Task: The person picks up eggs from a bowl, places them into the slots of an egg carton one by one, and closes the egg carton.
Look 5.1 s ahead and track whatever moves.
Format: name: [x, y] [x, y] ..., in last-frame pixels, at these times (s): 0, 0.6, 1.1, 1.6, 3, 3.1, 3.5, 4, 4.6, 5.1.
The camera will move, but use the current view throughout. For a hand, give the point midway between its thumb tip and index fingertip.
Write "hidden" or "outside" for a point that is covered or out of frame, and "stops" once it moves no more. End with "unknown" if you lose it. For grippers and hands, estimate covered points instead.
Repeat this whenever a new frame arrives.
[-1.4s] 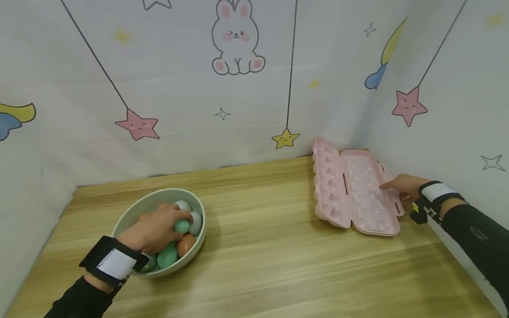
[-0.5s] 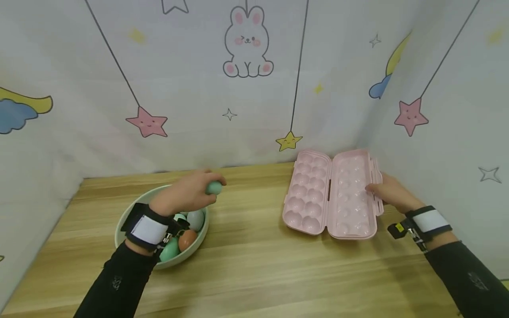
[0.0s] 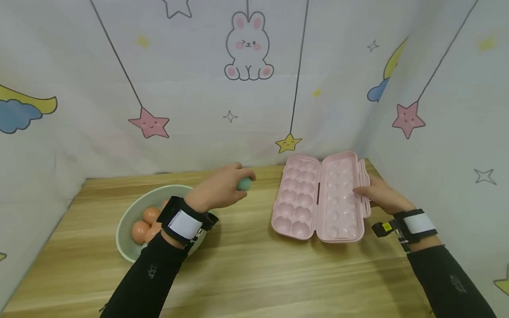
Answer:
pink egg carton: [320, 199] [304, 206] [297, 211] [293, 215] stops
mint green egg: [244, 184] [262, 189] hidden hidden [253, 177] stops
gray egg: [186, 205] [186, 205] [186, 205] [186, 205] [186, 205] [186, 205] [186, 205] [188, 205] [188, 208] [189, 184]
left hand: [247, 187] [262, 191] [263, 180] [259, 182] [225, 181] [215, 183] [186, 195] [186, 202] [187, 204] [190, 185]
right hand: [347, 180] [329, 185] [320, 184] [314, 185] stops

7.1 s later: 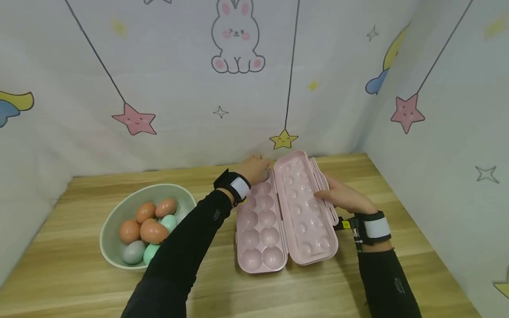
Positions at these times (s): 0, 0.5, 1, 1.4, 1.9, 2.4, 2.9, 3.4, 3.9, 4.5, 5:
brown egg: [166, 207] [166, 207] [166, 207] [168, 207] [170, 207] [169, 205] [191, 183] [240, 180] [253, 179] [250, 185] [249, 188]
left hand: [265, 168] [235, 169] [187, 187] [171, 203] [170, 207] [170, 205] [195, 185] [237, 183] [250, 180] [250, 182] [250, 184]

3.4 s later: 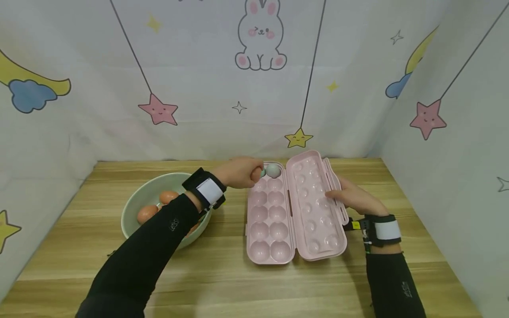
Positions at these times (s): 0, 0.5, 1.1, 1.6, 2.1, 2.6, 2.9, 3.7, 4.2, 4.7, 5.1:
brown egg: [256, 174] [268, 175] [264, 180] [262, 183] stops
brown egg: [169, 197] [169, 197] [169, 197] [169, 197] [169, 197] [169, 197] [169, 197] [177, 198] [180, 197] [183, 183] [210, 166]
left hand: [253, 177] [264, 176] [264, 178] [263, 180] [260, 182] [225, 173] [196, 186] [176, 200] [179, 199] [186, 185] [211, 169]

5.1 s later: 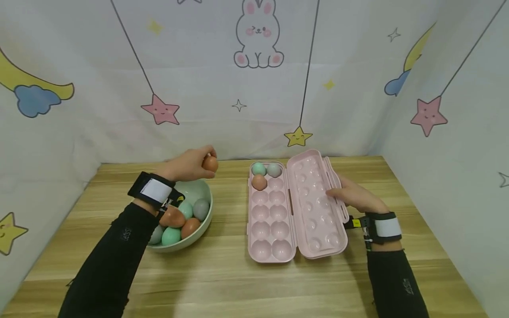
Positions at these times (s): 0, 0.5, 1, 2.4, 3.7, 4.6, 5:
brown egg: [210, 163] [255, 164] [276, 174] [276, 181] stops
brown egg: [173, 217] [173, 217] [173, 217] [173, 217] [173, 217] [180, 209] [197, 188]
left hand: [212, 167] [255, 169] [274, 175] [274, 178] [189, 210] [185, 209] [199, 192]

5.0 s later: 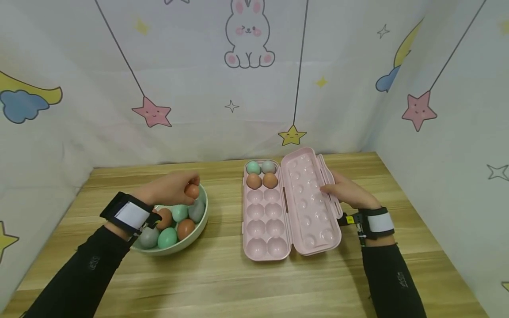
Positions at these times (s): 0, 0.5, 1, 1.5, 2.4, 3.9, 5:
brown egg: [191, 191] [233, 180] [257, 188] [258, 192] stops
mint green egg: [180, 213] [180, 213] [180, 213] [180, 213] [180, 213] [183, 208] [199, 179]
left hand: [193, 194] [238, 184] [257, 190] [258, 193] [257, 192] [184, 209] [203, 181]

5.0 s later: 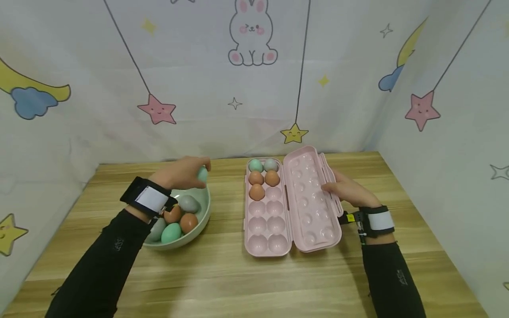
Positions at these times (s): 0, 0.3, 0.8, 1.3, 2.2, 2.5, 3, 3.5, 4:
mint green egg: [202, 175] [230, 176] [270, 185] [277, 190] [276, 193] stops
left hand: [205, 178] [230, 181] [266, 188] [277, 192] [275, 193] [273, 190] [230, 186] [201, 195] [194, 200]

